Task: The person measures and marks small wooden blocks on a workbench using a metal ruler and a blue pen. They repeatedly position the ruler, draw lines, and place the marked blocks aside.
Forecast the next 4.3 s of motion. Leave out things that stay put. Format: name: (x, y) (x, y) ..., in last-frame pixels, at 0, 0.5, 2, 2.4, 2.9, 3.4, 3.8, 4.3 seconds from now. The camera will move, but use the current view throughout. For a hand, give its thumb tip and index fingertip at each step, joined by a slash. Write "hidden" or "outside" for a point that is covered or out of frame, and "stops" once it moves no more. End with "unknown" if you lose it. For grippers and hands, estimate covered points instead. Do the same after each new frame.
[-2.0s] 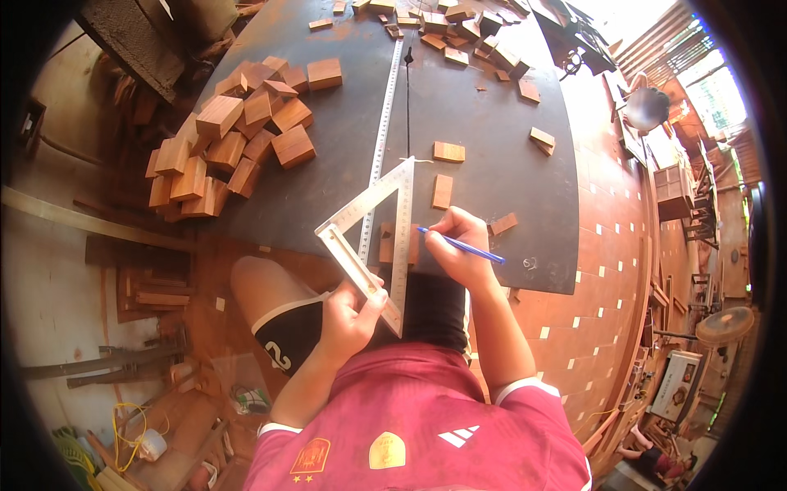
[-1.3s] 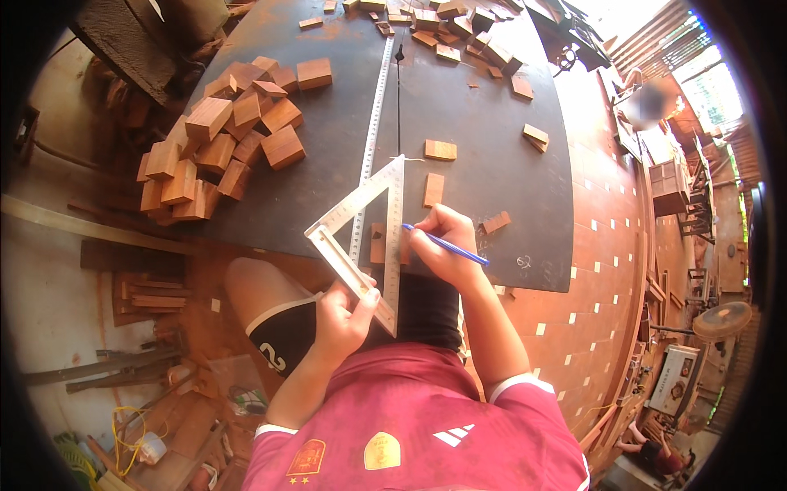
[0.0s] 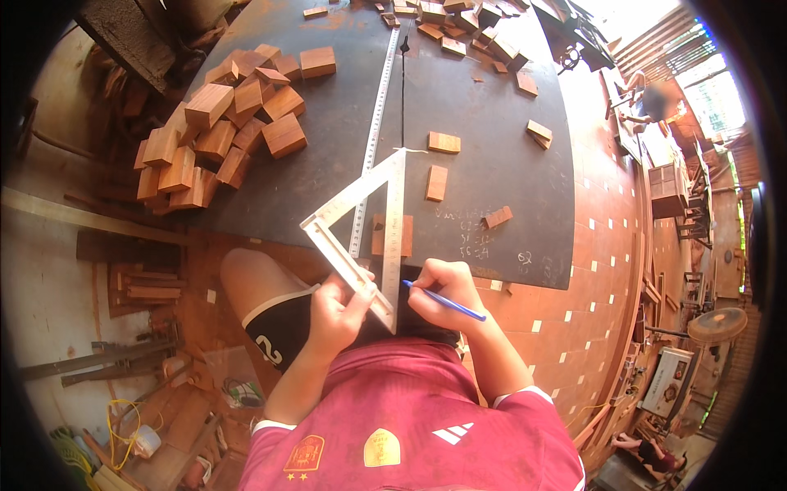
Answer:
metal triangle square: (363, 215) (289, 230) (295, 204) stops
blue pen: (445, 302) (469, 260) (464, 267) stops
wooden block with drilled hole: (392, 236) (392, 236) (390, 234) (348, 225) (353, 238) (355, 246) (366, 252) (372, 258)
left hand: (368, 287)/(369, 277) (289, 275)/(297, 267) (402, 260)/(372, 191) (288, 225)/(356, 201) (307, 244)/(363, 211) (331, 255)/(354, 215) (349, 268)/(355, 217) (386, 282)/(351, 226)
right hand: (411, 288)/(424, 290) (448, 238)/(452, 229) (456, 242)/(460, 236) stops

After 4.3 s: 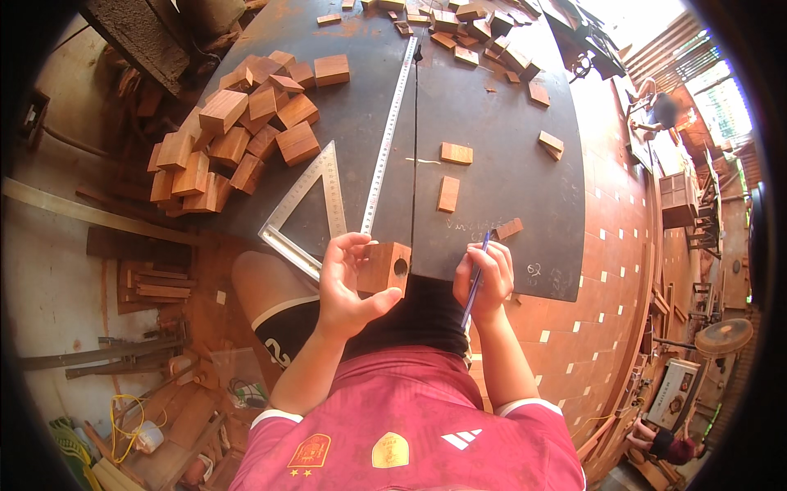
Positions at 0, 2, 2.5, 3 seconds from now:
left hand: (397, 291)/(364, 235) (378, 287)/(351, 241) (375, 286)/(350, 241) (371, 286)/(351, 241)

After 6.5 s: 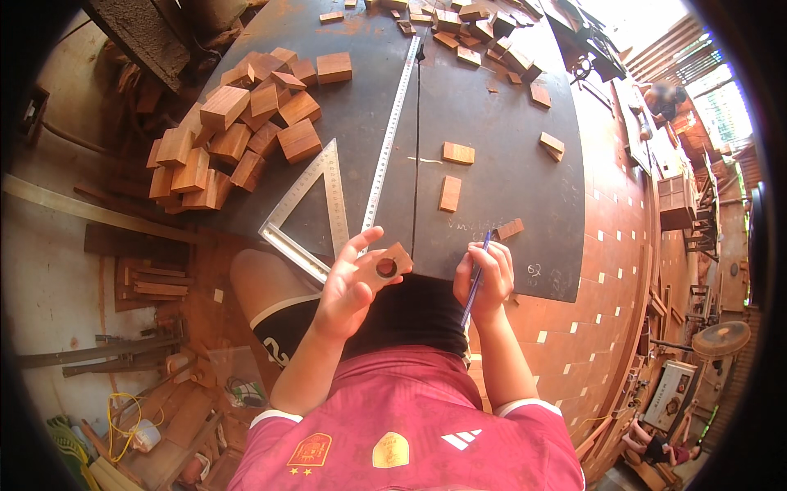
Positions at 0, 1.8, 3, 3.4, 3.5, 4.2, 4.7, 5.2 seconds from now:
wooden block with drilled hole: (382, 268) (392, 277) (394, 278) (397, 281) (399, 281) (392, 275) (392, 270) (396, 257)
left hand: (361, 290)/(377, 230) (374, 307)/(385, 238) (400, 315)/(377, 240) (409, 319)/(377, 241) (410, 319)/(377, 240) (378, 305)/(383, 237) (367, 302)/(379, 234) (383, 257)/(384, 226)

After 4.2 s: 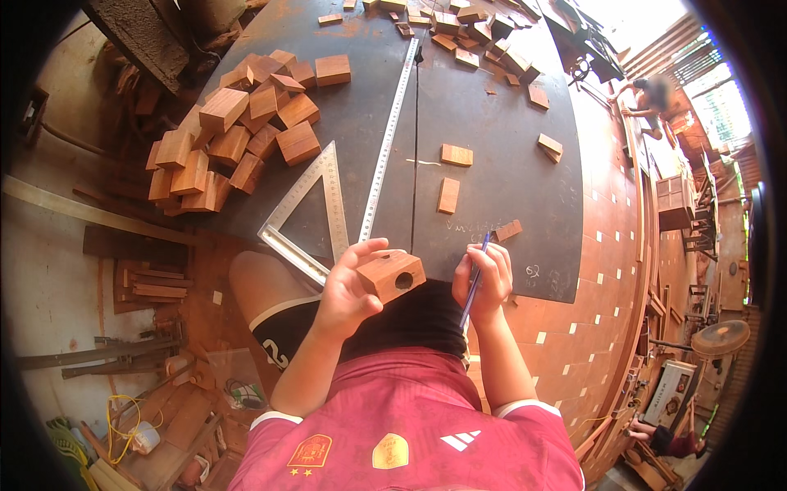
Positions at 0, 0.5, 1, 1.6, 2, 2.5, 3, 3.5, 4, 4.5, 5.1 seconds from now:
blue pen: (475, 281) (474, 282) (473, 281) (471, 283) (472, 283) (471, 281) (470, 280) (498, 266) (525, 65) (528, 83) (519, 165)
wooden block with drilled hole: (391, 276) (390, 272) (394, 258) (420, 228) (428, 236) (341, 164) (291, 133) (285, 126) stops
plain square wooden block: hidden hidden hidden hidden hidden (516, 61) (516, 61) (516, 61) (511, 62) (518, 72) (501, 150)
angled wooden block: hidden hidden hidden hidden hidden (531, 73) (531, 73) (531, 73) (524, 86) (519, 97) (507, 175)
left hand: (376, 307)/(381, 239) (366, 303)/(377, 235) (382, 259)/(383, 228) (421, 253)/(430, 185) (424, 259)/(435, 195) (350, 193)/(330, 128) (298, 154)/(289, 109) (281, 333)/(247, 319) (286, 333)/(252, 328) (287, 329)/(252, 325) (297, 322)/(262, 318)

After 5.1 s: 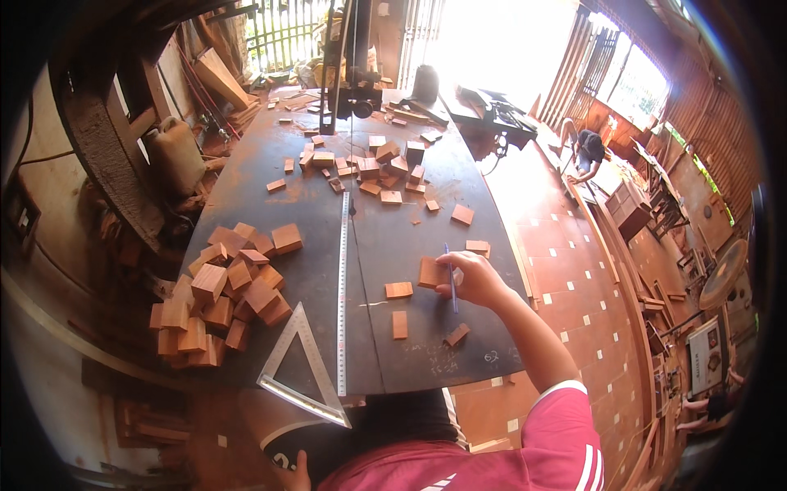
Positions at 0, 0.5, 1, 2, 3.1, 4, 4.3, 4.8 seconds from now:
blue pen: (451, 277) (430, 362) (421, 377) (415, 380) (412, 381) (401, 376) stops
plain square wooden block: (432, 273) (407, 353) (403, 362) (401, 362) (400, 362) (393, 359) stops
left hand: (304, 449)/(271, 451) (271, 425)/(243, 419) (263, 409)/(233, 419) (254, 408)/(241, 402) (263, 407)/(233, 399) (269, 380)/(246, 363) (273, 373)/(252, 357) (268, 373)/(249, 358)
right hand: (439, 292)/(440, 261) (413, 369)/(415, 342) (401, 376)/(416, 354) (396, 376)/(412, 357) (395, 375)/(411, 358) (387, 375)/(402, 354) stops

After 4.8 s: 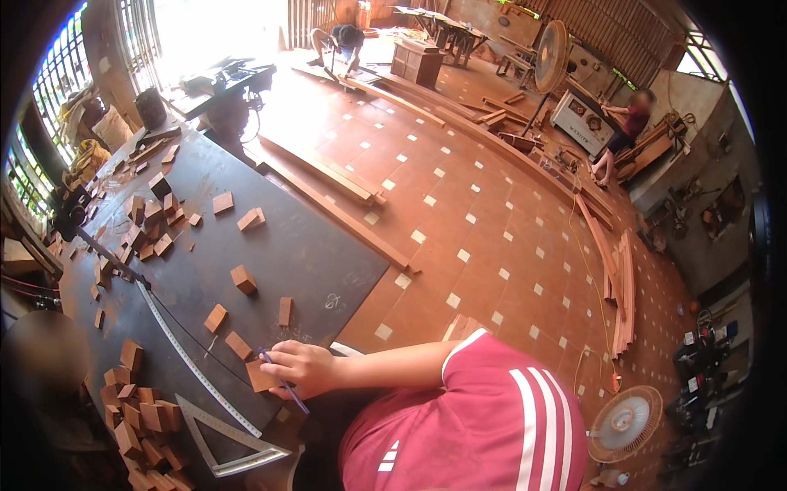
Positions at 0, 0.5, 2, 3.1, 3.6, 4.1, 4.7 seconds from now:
long metal ruler: (191, 366) (191, 366) (191, 366) (190, 367) (194, 368) (202, 369) (202, 377)
plain square wooden block: (263, 374) (264, 374) (264, 375) (263, 385) (265, 385) (268, 393) (274, 395)
left hand: (238, 451)/(219, 454) (239, 455)/(221, 458) (249, 456)/(260, 451) (255, 425)/(248, 430) (251, 423)/(249, 426) (271, 420)/(269, 419) (275, 420)/(271, 419)
right hand: (275, 388)/(266, 368) (275, 388)/(266, 367) (281, 395)/(261, 362) (287, 387)/(258, 374) (287, 388)/(257, 377) (290, 397)/(259, 381) (296, 406)/(259, 386)

